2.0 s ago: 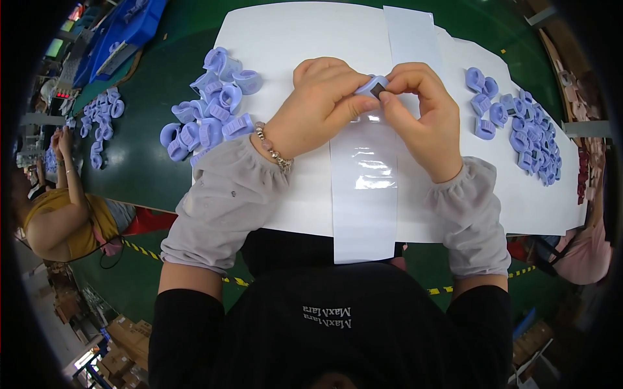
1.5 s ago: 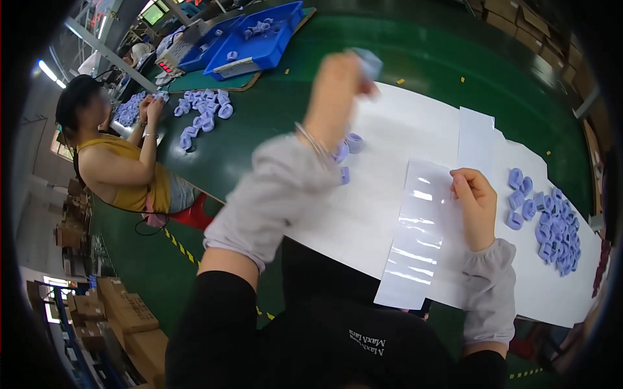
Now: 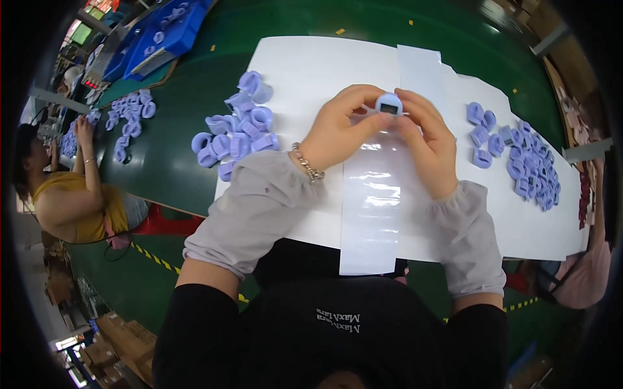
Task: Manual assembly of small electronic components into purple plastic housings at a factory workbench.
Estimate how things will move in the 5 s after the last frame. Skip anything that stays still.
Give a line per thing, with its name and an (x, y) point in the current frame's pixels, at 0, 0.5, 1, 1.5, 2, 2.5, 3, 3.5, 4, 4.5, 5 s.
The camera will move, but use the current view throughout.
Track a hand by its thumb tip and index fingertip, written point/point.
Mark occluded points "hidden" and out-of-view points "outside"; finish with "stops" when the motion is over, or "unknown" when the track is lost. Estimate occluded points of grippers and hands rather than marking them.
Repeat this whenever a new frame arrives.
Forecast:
purple finger counter with display: (389, 105) (396, 109) (396, 109) (398, 110) (398, 110) (325, 60) (358, 76) (364, 79) (361, 78) (390, 104) (393, 111)
left hand: (388, 120)/(384, 102) (386, 124)/(395, 111) (388, 123)/(397, 113) (386, 118)/(397, 116) (386, 118)/(398, 117) (353, 77)/(338, 67) (379, 110)/(358, 83) (385, 114)/(364, 84) (382, 115)/(365, 86) (383, 118)/(382, 101) (386, 127)/(389, 112)
right hand: (401, 122)/(401, 95) (400, 126)/(401, 94) (400, 127)/(400, 94) (398, 128)/(399, 98) (398, 128)/(397, 99) (389, 126)/(390, 95) (397, 119)/(396, 106) (398, 117)/(398, 109) (395, 120)/(395, 113) (404, 122)/(406, 116) (400, 124)/(402, 119)

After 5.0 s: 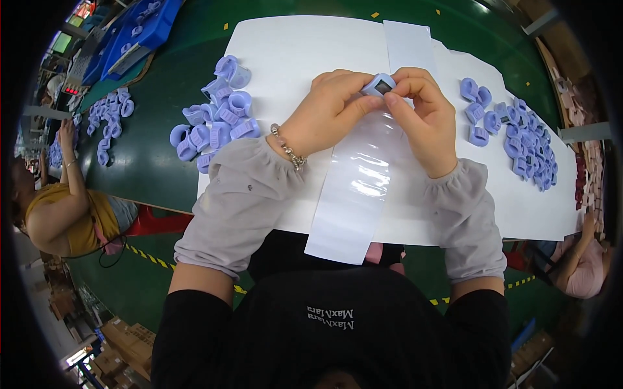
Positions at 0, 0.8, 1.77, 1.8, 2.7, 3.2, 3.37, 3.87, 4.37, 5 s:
glossy white film backing strip: (356, 179) (356, 179) (356, 179) (356, 179) (363, 115) outside (468, 13) (499, 59) stops
white protective film strip: (409, 51) (409, 51) (409, 51) (409, 51) (409, 51) (409, 51) (409, 51) (409, 51) (416, 85) (333, 67)
left hand: (373, 103)/(376, 87) (378, 105)/(379, 91) (332, 87)/(327, 61) (336, 95)/(332, 63) (362, 81)/(346, 42) (317, 50)/(310, 34) (327, 55)/(323, 41) (375, 109)/(377, 86) (411, 143)/(413, 115) (348, 95)/(346, 81)
right hand: (389, 99)/(391, 94) (386, 97)/(389, 86) (484, 131)/(482, 118) (481, 132)/(478, 118) (405, 39)/(404, 16) (492, 6)/(499, 4) (487, 26)/(498, 32) (428, 140)/(428, 101) (441, 130)/(443, 103) (421, 138)/(414, 122)

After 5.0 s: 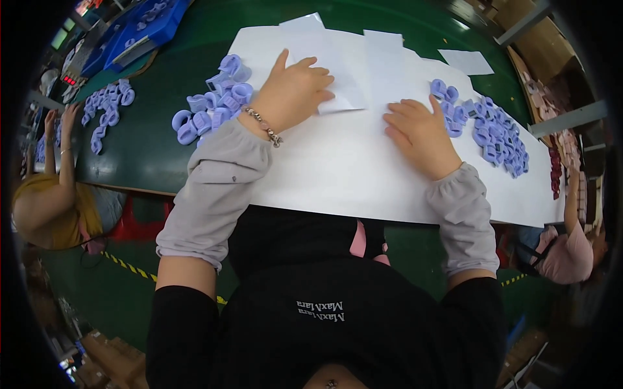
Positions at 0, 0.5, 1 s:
white protective film strip: (323, 63) (309, 56) (318, 57)
left hand: (332, 91)/(331, 81) (343, 107)/(334, 99) (342, 109)/(338, 97)
right hand: (395, 129)/(388, 115) (359, 105)/(356, 94) (358, 105)/(357, 100)

